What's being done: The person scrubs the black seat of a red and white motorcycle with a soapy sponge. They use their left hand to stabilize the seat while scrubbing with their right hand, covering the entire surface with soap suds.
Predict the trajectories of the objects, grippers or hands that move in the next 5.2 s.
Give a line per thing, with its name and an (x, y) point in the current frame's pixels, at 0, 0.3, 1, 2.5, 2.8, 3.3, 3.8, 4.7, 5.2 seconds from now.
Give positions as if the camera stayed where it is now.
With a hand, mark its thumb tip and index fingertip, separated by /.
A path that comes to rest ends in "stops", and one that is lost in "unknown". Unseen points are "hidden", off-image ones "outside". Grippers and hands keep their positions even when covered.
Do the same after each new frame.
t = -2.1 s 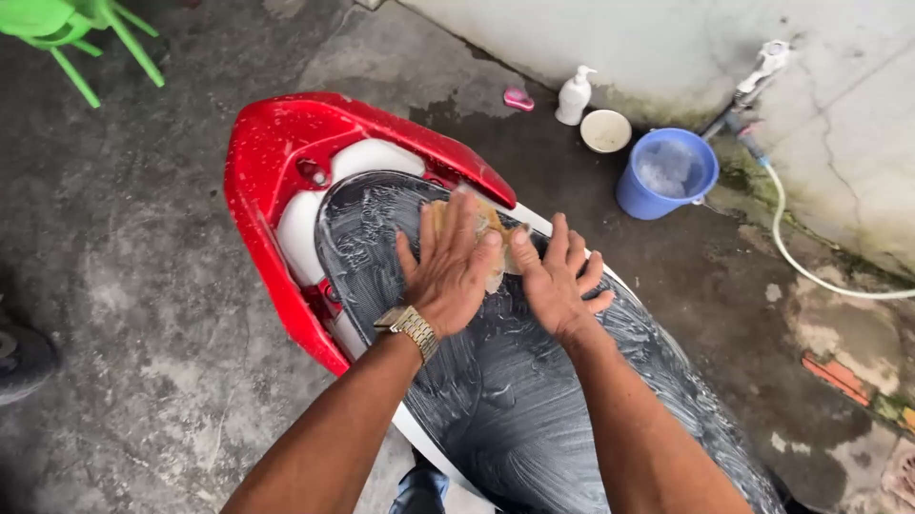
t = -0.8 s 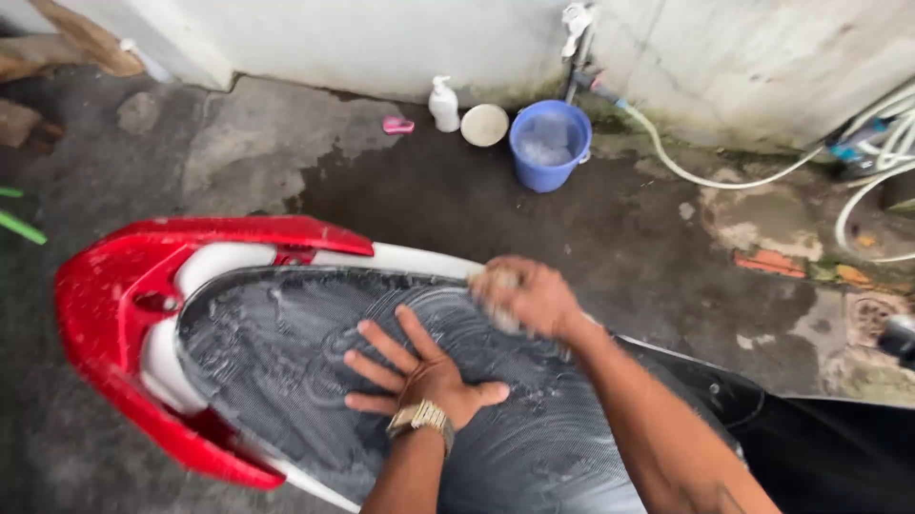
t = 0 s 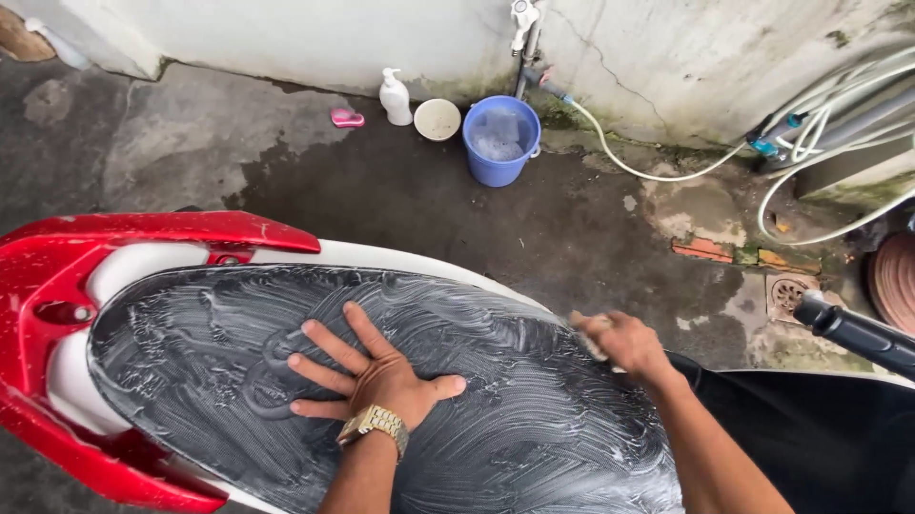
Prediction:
yellow soapy sponge: (592, 337) (572, 320) (639, 376) (660, 396) (645, 379) (690, 471) (623, 407) (428, 290) (572, 320)
left hand: (469, 387)/(342, 310) (467, 385)/(335, 304) (469, 385)/(334, 306) (636, 453)/(519, 383) (640, 471)/(521, 383) (649, 472)/(515, 386) (610, 428)/(522, 383) (543, 460)/(433, 366) (547, 462)/(429, 366)
right hand: (573, 316)/(606, 316) (553, 313)/(578, 321) (631, 364)/(647, 366) (649, 383)/(656, 376) (638, 365)/(646, 362) (706, 474)/(701, 457) (613, 415)/(629, 381) (408, 315)/(436, 265) (547, 314)/(558, 299)

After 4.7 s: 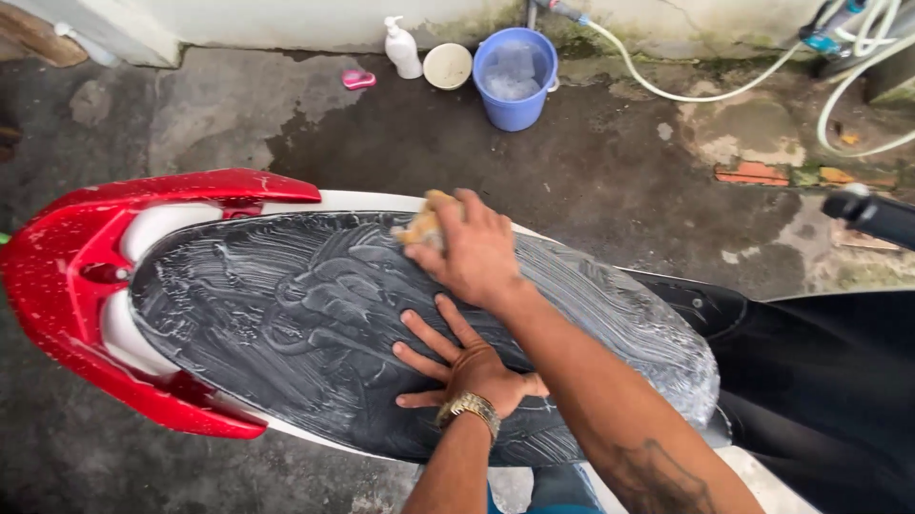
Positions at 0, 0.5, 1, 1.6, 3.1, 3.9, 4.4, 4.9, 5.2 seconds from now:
yellow soapy sponge: (426, 227) (584, 250) (635, 335) (654, 336) (681, 371) (568, 299) (446, 249) (390, 238) (580, 251)
left hand: (550, 383)/(437, 301) (552, 383)/(431, 298) (556, 386)/(431, 298) (553, 384)/(429, 296) (557, 374)/(427, 288) (511, 315)/(429, 290) (515, 317)/(408, 288) (485, 294)/(393, 254) (552, 355)/(433, 298)
right hand: (408, 252)/(433, 202) (556, 245)/(571, 232) (615, 351)/(626, 301) (643, 344)/(649, 305) (650, 369)/(707, 351) (566, 287)/(600, 269) (454, 251)/(472, 213) (418, 237)/(442, 218) (560, 237)/(581, 239)

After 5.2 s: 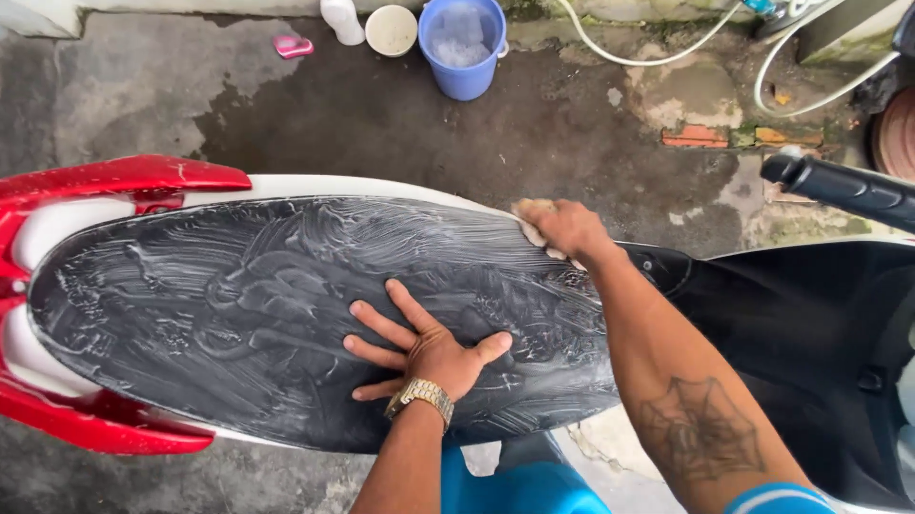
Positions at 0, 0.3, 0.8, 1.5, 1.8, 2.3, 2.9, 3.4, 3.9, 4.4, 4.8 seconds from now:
yellow soapy sponge: (536, 226) (590, 251) (558, 233) (609, 264) (636, 297) (564, 329) (605, 410) (669, 346) (628, 371) (596, 322) (471, 255)
right hand: (515, 213)/(537, 212) (582, 234)/(603, 246) (548, 198)/(572, 200) (607, 219)/(635, 212) (633, 266)/(663, 255) (594, 300)/(625, 276) (642, 397)/(615, 395) (673, 335)/(682, 334) (597, 389)/(645, 365) (575, 343)/(612, 306) (455, 280)/(476, 230)

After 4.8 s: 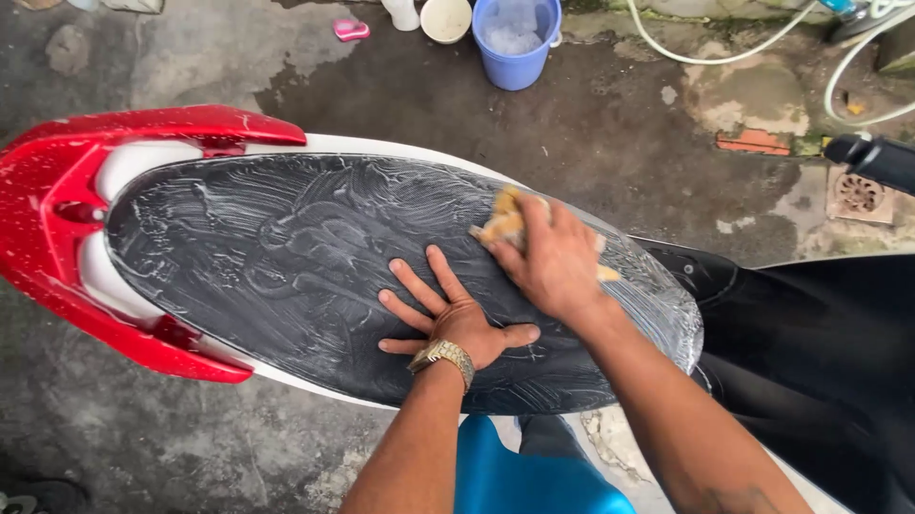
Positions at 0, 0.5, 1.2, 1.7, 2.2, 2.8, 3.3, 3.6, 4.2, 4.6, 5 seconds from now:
yellow soapy sponge: (509, 224) (304, 174) (437, 180) (524, 196) (514, 194) (511, 212) (637, 270) (629, 269) (686, 293) (692, 289) (707, 346)
left hand: (539, 333)/(427, 251) (480, 303)/(430, 246) (543, 329)/(433, 249) (540, 332)/(427, 252) (543, 330)/(425, 253) (537, 333)/(424, 250) (538, 327)/(423, 251) (520, 293)/(424, 250) (541, 314)/(422, 248) (546, 315)/(420, 249) (548, 316)/(420, 246)
right hand: (491, 247)/(516, 199) (293, 204)/(299, 152) (409, 196)/(433, 151) (506, 196)/(526, 179) (498, 188)/(522, 171) (490, 219)/(508, 178) (621, 271)/(650, 244) (612, 272)/(651, 252) (675, 288)/(708, 283) (692, 281)/(712, 278) (718, 330)/(719, 343)

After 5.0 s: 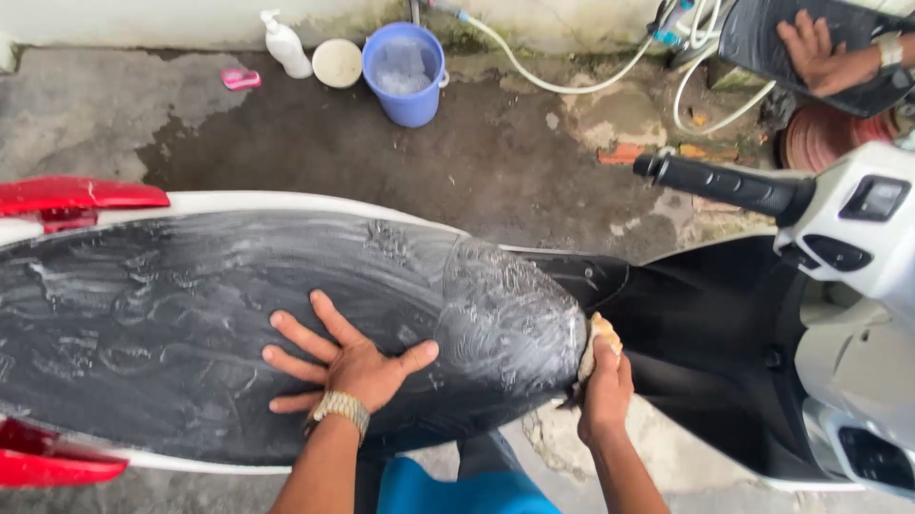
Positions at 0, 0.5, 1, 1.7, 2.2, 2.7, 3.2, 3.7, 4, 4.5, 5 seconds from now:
yellow soapy sponge: (596, 347) (588, 335) (569, 347) (509, 295) (454, 287) (567, 282) (570, 313) (559, 295) (532, 286) (461, 272) (408, 278)
left hand: (443, 346)/(309, 296) (444, 345)/(309, 296) (443, 349)/(307, 300) (399, 320)/(314, 298) (405, 320)/(315, 297) (420, 321)/(316, 300) (418, 323)/(316, 301) (410, 323)/(315, 299) (409, 319)/(316, 297) (394, 318)/(319, 298) (383, 316)/(320, 296)
right hand: (600, 331)/(607, 341) (587, 293)/(579, 307) (558, 362)/(597, 340) (495, 310)/(528, 280) (449, 319)/(468, 271) (568, 275)/(586, 275) (570, 318)/(585, 302) (553, 300)/(578, 292) (529, 291)/(560, 281) (456, 288)/(482, 262) (401, 309)/(414, 268)

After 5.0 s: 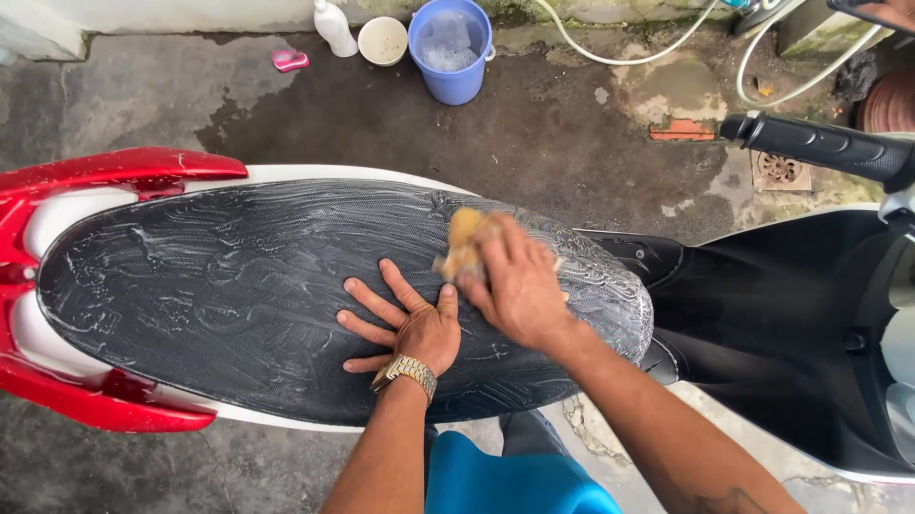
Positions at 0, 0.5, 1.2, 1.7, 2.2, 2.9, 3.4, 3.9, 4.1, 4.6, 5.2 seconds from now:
yellow soapy sponge: (467, 247) (455, 284) (391, 287) (384, 260) (344, 217) (464, 228) (333, 195) (293, 218) (279, 220) (180, 232) (216, 219)
left hand: (443, 285)/(382, 264) (448, 301)/(381, 265) (426, 319)/(406, 262) (424, 275)/(383, 223) (379, 225)/(326, 181) (495, 249)/(462, 213) (361, 188)/(306, 170) (323, 222)/(291, 198) (309, 231)/(252, 187) (215, 234)/(134, 218) (247, 226)/(180, 196)
right hand: (461, 278)/(474, 238) (494, 291)/(483, 263) (463, 349)/(530, 244) stops

